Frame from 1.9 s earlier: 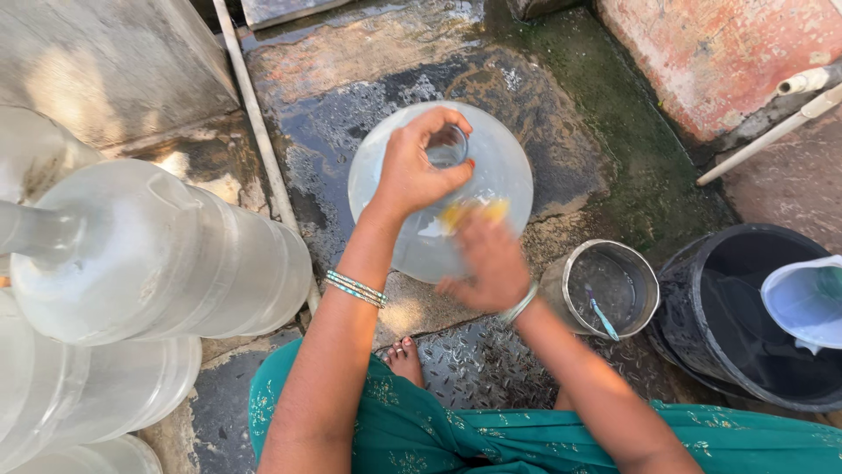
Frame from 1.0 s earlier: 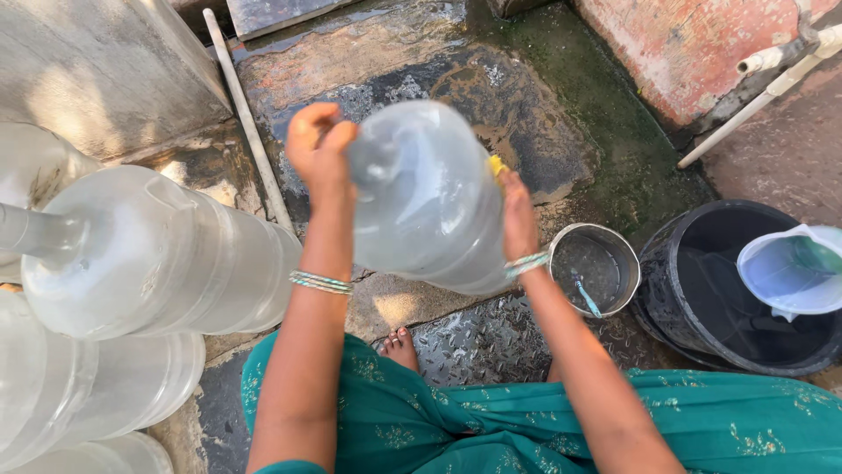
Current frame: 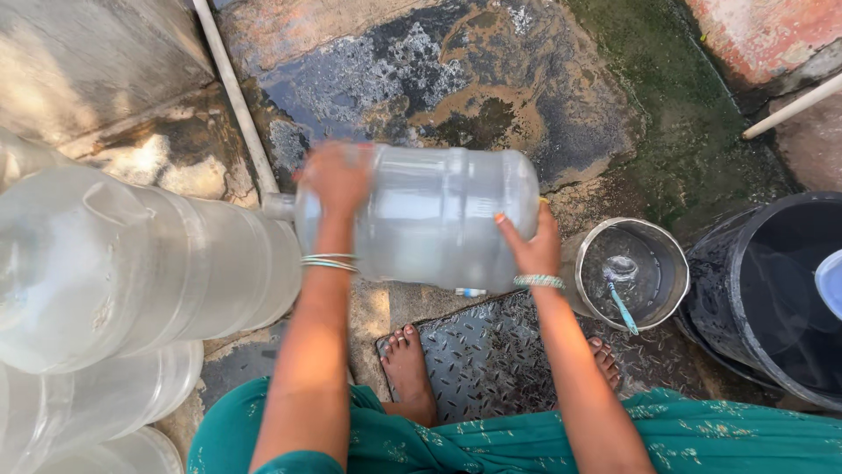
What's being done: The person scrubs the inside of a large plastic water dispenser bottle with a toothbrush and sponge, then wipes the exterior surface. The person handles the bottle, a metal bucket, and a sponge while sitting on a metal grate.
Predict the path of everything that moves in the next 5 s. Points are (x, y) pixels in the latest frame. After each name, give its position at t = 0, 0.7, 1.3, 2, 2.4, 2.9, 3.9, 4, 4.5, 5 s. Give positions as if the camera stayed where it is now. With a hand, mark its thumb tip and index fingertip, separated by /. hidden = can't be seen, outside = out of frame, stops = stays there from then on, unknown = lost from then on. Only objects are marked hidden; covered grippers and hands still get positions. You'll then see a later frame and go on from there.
clear water bottle with blue label and tap: (413, 217) (389, 192) (389, 186) (394, 186) (391, 193) (449, 222) (450, 231) (448, 232) (455, 222) (458, 221)
yellow sponge: (543, 203) (483, 139) (511, 155) (507, 171) (509, 215) (519, 202) (543, 171) (504, 171) (541, 186) (488, 213)
left hand: (371, 158)/(345, 153) (455, 159)/(458, 142) (459, 146)/(461, 133) (459, 151)/(462, 137) (465, 149)/(461, 139) (519, 165)/(504, 145) (392, 221)/(375, 195) (378, 213)/(372, 195) (378, 213)/(360, 179) (377, 216)/(348, 182)
right hand: (495, 223)/(524, 206) (515, 138)/(478, 144) (551, 174)/(496, 165) (529, 191)/(503, 180) (518, 200)/(499, 215) (630, 268)/(630, 265) (503, 198)/(543, 162) (455, 193)/(491, 159) (493, 216)/(528, 180) (453, 255)/(489, 210)

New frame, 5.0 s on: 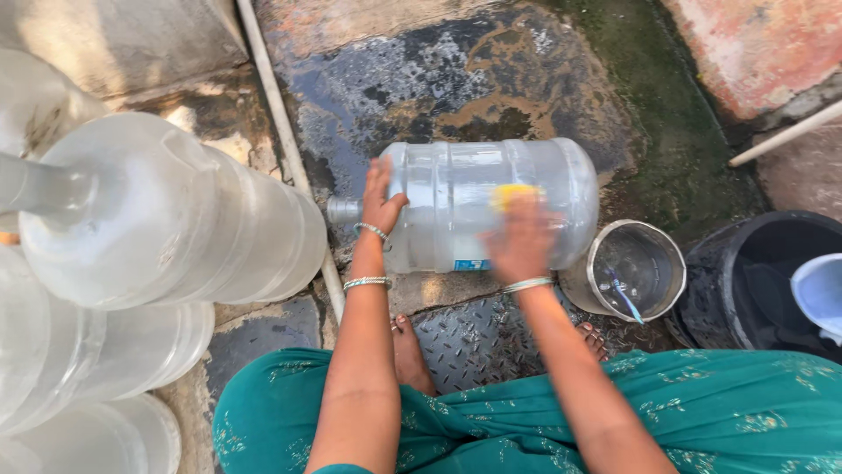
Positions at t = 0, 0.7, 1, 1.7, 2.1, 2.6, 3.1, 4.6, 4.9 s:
clear water bottle with blue label and tap: (482, 207) (473, 203) (471, 202) (467, 199) (460, 190) (463, 215) (469, 217) (464, 199) (468, 209)
yellow sponge: (516, 198) (524, 147) (421, 180) (532, 190) (556, 178) (582, 165) (489, 162) hidden (560, 151)
left hand: (406, 193)/(382, 160) (397, 185)/(358, 186) (373, 183)/(357, 179) (368, 191)/(356, 184) (368, 195)/(350, 197) (382, 181)/(350, 184) (380, 183)/(355, 184) (368, 209)/(352, 203) (385, 194)/(352, 206)
right hand: (479, 234)/(516, 196) (491, 174)/(508, 154) (421, 215)/(431, 180) (499, 226)/(524, 194) (575, 149)/(571, 173) (537, 162)/(556, 172) (447, 194)/(484, 163) (554, 184)/(575, 193) (519, 173)/(549, 162)

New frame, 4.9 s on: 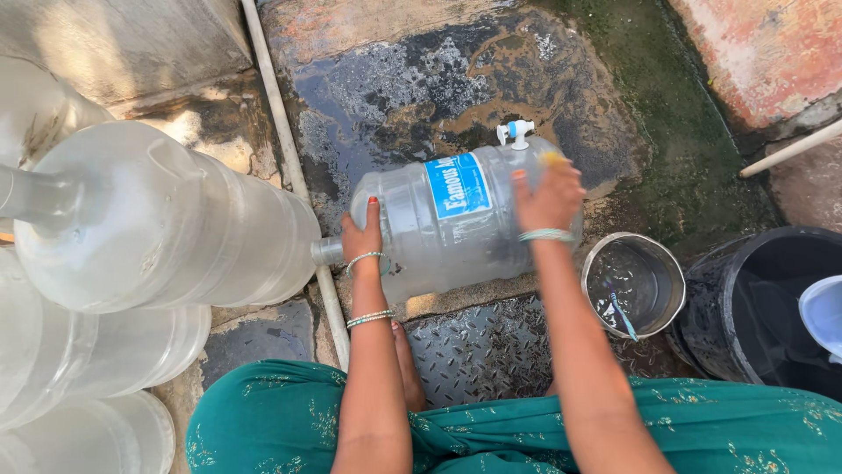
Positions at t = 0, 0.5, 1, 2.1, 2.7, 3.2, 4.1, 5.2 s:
yellow sponge: (554, 162) (551, 187) (507, 212) (432, 193) (480, 220) (594, 211) (571, 195) (518, 189)
left hand: (376, 204)/(344, 213) (376, 195)/(344, 205) (373, 192)/(347, 201) (370, 198)/(346, 199) (370, 191)/(348, 195) (376, 226)/(354, 223) (368, 193)/(347, 196) (389, 190)/(368, 185)
right hand: (512, 184)/(544, 172) (513, 209)/(545, 181) (465, 247)/(486, 210) (424, 225)/(443, 194) (457, 264)/(473, 230) (563, 208)/(583, 216) (522, 222)/(559, 201) (484, 232)/(511, 199)

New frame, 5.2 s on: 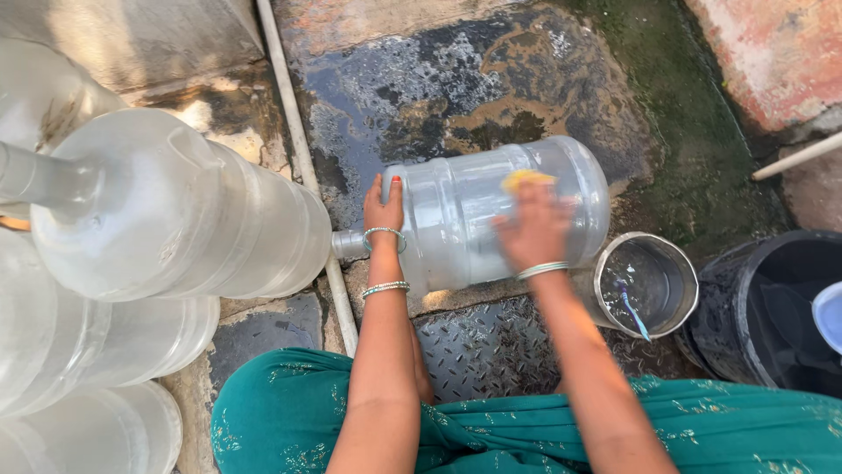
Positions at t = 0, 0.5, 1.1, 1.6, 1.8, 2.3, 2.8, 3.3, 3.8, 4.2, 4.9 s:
clear water bottle with blue label and tap: (483, 216) (497, 204) (477, 204) (480, 204) (477, 208) (479, 197) (475, 195) (473, 197) (476, 203) (475, 204) (468, 208)
yellow sponge: (529, 182) (430, 243) (600, 183) (423, 219) (575, 189) (640, 266) (651, 257) (659, 241) (625, 161) (480, 186) (451, 178)
left hand: (398, 181)/(377, 176) (405, 174)/(387, 170) (393, 201)/(359, 199) (398, 187)/(363, 191) (398, 187)/(362, 189) (399, 184)/(362, 187) (396, 184)/(359, 187) (393, 186)/(357, 187) (399, 189)/(360, 189) (405, 191)/(366, 189) (445, 196)/(436, 186)
right hand: (494, 225)/(522, 193) (431, 290)/(435, 247) (562, 179)/(597, 189) (435, 247)/(442, 209) (554, 223)/(575, 205) (638, 272)/(642, 265) (653, 247)/(648, 245) (673, 232)/(666, 228) (642, 170)/(624, 162) (490, 186)/(483, 176) (474, 174)/(470, 174)

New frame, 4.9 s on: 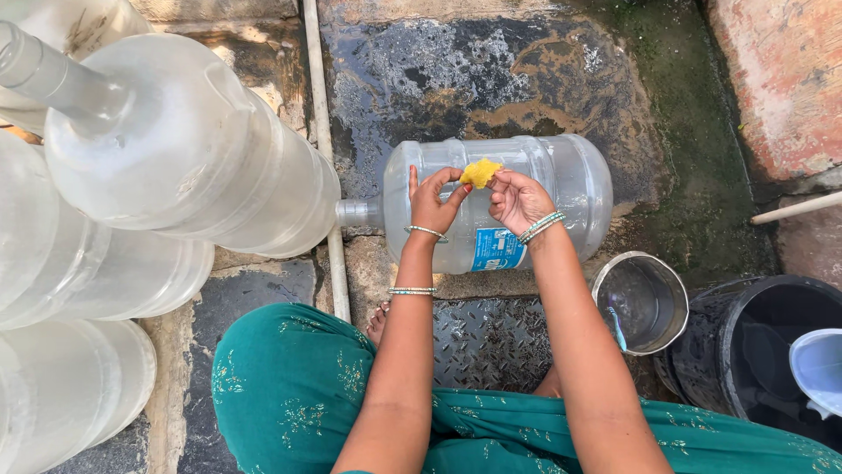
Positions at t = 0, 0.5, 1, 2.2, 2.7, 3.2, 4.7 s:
clear water bottle with blue label and tap: (492, 204) (492, 204) (492, 204) (495, 206) (501, 201) (495, 193) (503, 233)
yellow sponge: (480, 172) (481, 184) (483, 193) (507, 177) (438, 214) hidden (554, 230)
left hand: (471, 189)/(465, 177) (466, 194)/(469, 188) (470, 179)/(469, 189) (439, 189)/(430, 169) (413, 162)/(415, 152) (418, 203)/(381, 189) (410, 190)/(399, 183)
right hand: (504, 172)/(499, 172) (501, 174)/(487, 174) (488, 188)/(479, 188) (487, 217)/(507, 180) (423, 246)/(432, 210) (589, 197)/(603, 200) (501, 263)/(547, 230)

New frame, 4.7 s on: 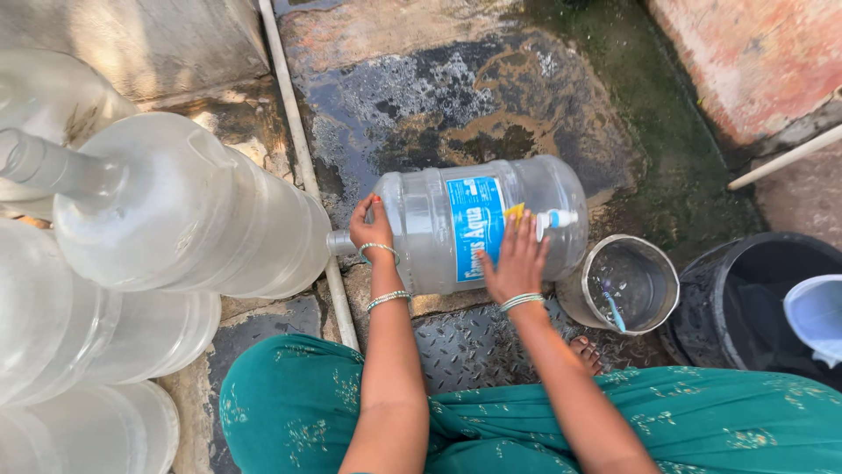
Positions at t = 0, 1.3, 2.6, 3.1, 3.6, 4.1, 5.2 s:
clear water bottle with blue label and tap: (474, 225) (469, 219) (465, 215) (458, 207) (455, 226) (463, 230) (457, 183)
yellow sponge: (516, 213) (583, 216) (504, 195) (584, 205) (569, 193) (461, 204) (565, 210)
left hand: (381, 200)/(371, 195) (382, 207)/(357, 199) (375, 203)/(362, 191) (359, 221)/(352, 215) (382, 208)/(344, 205) (338, 235)/(326, 263) (519, 170)/(497, 144)
right hand: (473, 252)/(510, 215) (551, 229)/(581, 209) (460, 226)/(494, 194) (550, 203)/(580, 203) (536, 193)/(577, 196) (445, 243)/(464, 206) (530, 236)/(565, 214)

